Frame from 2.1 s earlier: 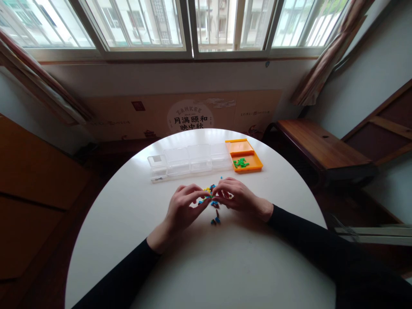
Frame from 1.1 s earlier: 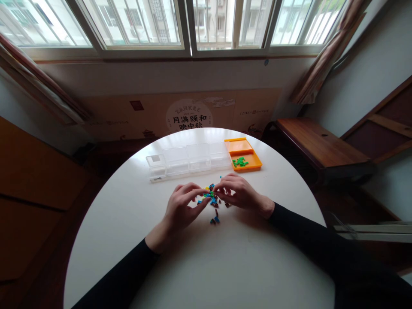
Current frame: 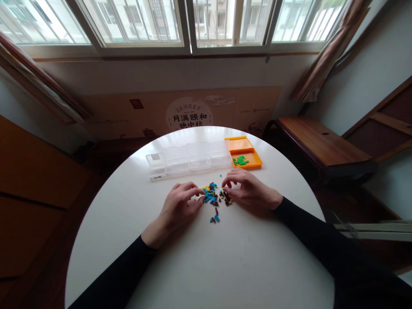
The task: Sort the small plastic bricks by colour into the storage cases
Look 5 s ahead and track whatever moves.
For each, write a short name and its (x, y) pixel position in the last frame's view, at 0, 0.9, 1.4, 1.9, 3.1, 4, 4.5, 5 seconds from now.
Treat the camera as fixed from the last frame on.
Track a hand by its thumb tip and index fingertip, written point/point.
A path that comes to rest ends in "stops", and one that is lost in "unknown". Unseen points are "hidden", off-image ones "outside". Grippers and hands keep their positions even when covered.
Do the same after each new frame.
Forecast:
small green plastic brick: hidden hidden hidden hidden (210, 193) (211, 193) (211, 193) (241, 158)
right hand: (226, 189)/(225, 190) (227, 193)/(222, 195) (228, 195)/(223, 197) (227, 195)/(223, 198) (214, 194)/(213, 194) (212, 194)/(214, 194) (212, 196)/(214, 195) (243, 158)/(243, 160)

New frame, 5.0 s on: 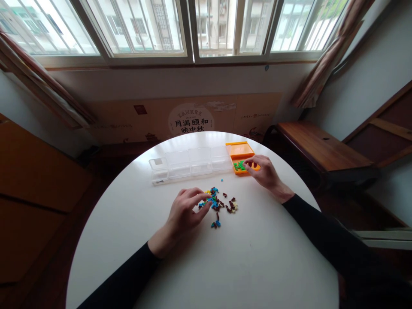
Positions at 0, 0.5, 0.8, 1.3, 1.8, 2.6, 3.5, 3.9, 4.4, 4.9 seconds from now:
small green plastic brick: hidden hidden hidden hidden hidden (211, 197) (211, 199) (218, 189) (244, 163) hidden
right hand: (244, 164)/(244, 166) (240, 168)/(240, 170) (227, 192)/(226, 193) (217, 204)/(214, 199) (214, 200)/(214, 199) (215, 200)/(212, 199) (213, 202)/(213, 201) (220, 190)/(221, 190) (246, 162)/(246, 163) (239, 170)/(237, 172)

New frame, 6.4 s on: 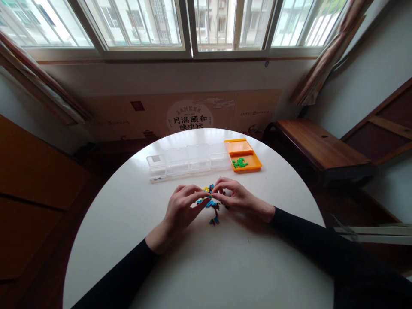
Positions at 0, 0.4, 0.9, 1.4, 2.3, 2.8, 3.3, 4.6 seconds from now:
small green plastic brick: (210, 195) (210, 197) (210, 197) (228, 174) hidden hidden hidden hidden
left hand: (209, 197)/(210, 196) (208, 198)/(207, 197) (210, 199)/(208, 199) (203, 196)/(203, 193) (201, 201)/(204, 202) (204, 200)/(205, 201) stops
right hand: (212, 196)/(213, 199) (211, 200)/(212, 198) (213, 199)/(212, 198) (230, 174)/(230, 174) (234, 173)/(234, 175) (228, 189)/(224, 191) (223, 192)/(220, 194) (223, 185)/(223, 186)

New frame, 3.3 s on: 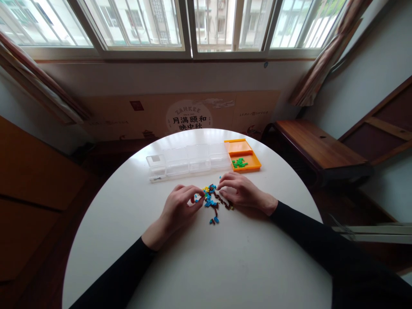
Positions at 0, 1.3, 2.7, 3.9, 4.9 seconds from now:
right hand: (222, 192)/(219, 193) (222, 184)/(221, 185) (233, 170)/(232, 172) (223, 184)/(222, 186) (223, 181)/(223, 183)

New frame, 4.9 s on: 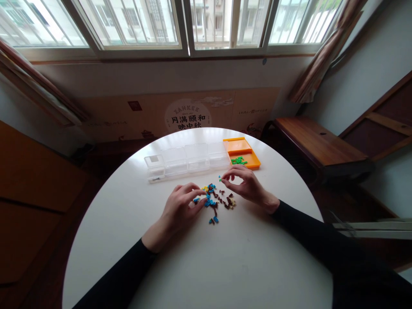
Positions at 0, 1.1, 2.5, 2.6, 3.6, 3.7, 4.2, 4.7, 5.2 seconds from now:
right hand: (223, 181)/(223, 182) (241, 161)/(240, 162) (210, 200)/(209, 198) (210, 200)/(209, 198) (218, 190)/(218, 189) (218, 190)/(218, 189) (218, 190)/(219, 189) (219, 189)/(218, 188) (241, 160)/(241, 162)

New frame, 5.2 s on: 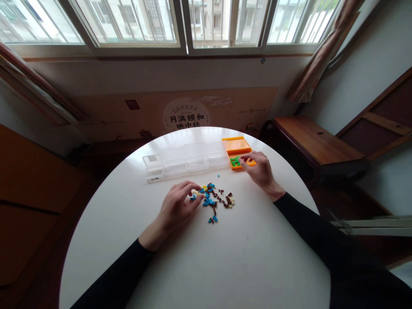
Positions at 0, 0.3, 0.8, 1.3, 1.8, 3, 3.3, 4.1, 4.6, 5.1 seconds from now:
left hand: (201, 194)/(201, 192) (202, 195)/(201, 192) (207, 203)/(212, 188) (206, 201)/(211, 188) (206, 200)/(209, 186) (205, 199)/(205, 197) (211, 222)/(209, 216) (204, 209)/(207, 210) (201, 202)/(204, 204) (202, 198)/(204, 200)
right hand: (240, 159)/(240, 161) (240, 161)/(239, 160) (218, 190)/(213, 190) (217, 189)/(212, 188) (217, 190)/(215, 191) (212, 193)/(212, 192) (213, 190)/(214, 191) (216, 183)/(218, 185) stops

